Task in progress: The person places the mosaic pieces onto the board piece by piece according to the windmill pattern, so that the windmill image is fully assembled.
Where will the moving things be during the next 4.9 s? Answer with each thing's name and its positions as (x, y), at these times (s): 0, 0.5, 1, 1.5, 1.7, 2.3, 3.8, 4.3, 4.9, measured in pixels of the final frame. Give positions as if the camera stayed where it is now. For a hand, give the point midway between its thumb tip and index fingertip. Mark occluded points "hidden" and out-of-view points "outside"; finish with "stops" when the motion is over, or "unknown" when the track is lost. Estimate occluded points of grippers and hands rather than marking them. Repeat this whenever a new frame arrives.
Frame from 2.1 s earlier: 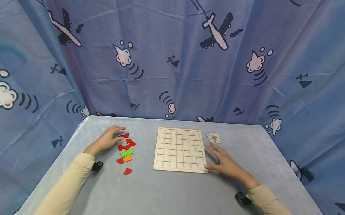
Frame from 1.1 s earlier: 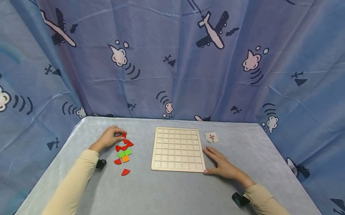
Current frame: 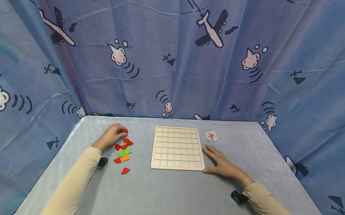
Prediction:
red quarter-circle mosaic piece: (126, 131) (141, 129) (152, 129) (165, 130) (169, 131) (176, 133) stops
left hand: (134, 132) (149, 129) (160, 129) (172, 131) (176, 132) (183, 134) (184, 134) (183, 134) (182, 133)

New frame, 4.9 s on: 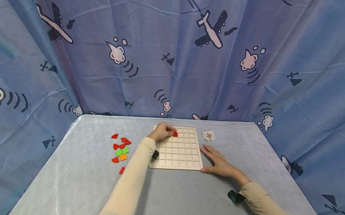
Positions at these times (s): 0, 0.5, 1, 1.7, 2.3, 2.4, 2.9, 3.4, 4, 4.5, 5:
left hand: (180, 133) (180, 133) (177, 127) (137, 118) (124, 134) (124, 136) (128, 138) (129, 143) (126, 148) (122, 160) (123, 160)

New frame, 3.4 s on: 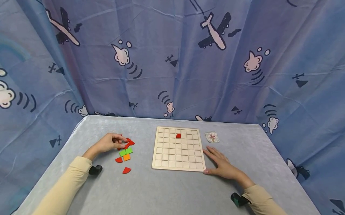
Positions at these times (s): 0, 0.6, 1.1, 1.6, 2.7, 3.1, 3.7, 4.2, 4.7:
red quarter-circle mosaic piece: (119, 160) (119, 160) (119, 160) (119, 160) (120, 160) (124, 154) (147, 148) (164, 145) (176, 141)
left hand: (132, 143) (129, 149) (125, 160) (126, 160) (127, 160) (132, 155) (154, 149) (171, 146) (182, 142)

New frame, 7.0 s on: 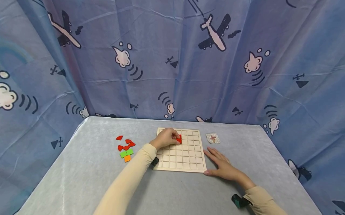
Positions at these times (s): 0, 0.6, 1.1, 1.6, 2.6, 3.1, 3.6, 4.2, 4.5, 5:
left hand: (185, 141) (185, 141) (185, 141) (185, 141) (186, 140) (179, 136) (148, 132) (129, 142) (128, 142) (134, 141)

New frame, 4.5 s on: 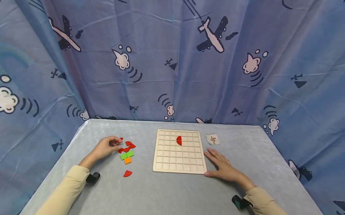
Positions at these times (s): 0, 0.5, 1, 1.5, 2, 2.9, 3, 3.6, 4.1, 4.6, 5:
red quarter-circle mosaic piece: (128, 143) (128, 143) (128, 142) (129, 140) (141, 138) (173, 143) (176, 143) (184, 142) stops
left hand: (128, 144) (134, 143) (135, 143) (136, 140) (148, 140) (180, 145) (182, 145) (191, 143) stops

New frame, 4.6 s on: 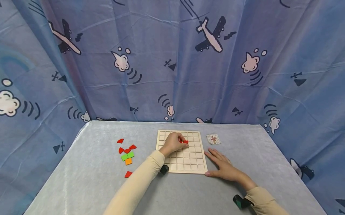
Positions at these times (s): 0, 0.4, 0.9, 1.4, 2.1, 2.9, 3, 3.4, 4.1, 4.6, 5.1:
left hand: (192, 143) (192, 143) (192, 143) (192, 143) (192, 143) (191, 143) (191, 143) (191, 143) (191, 143) (189, 140) (164, 134)

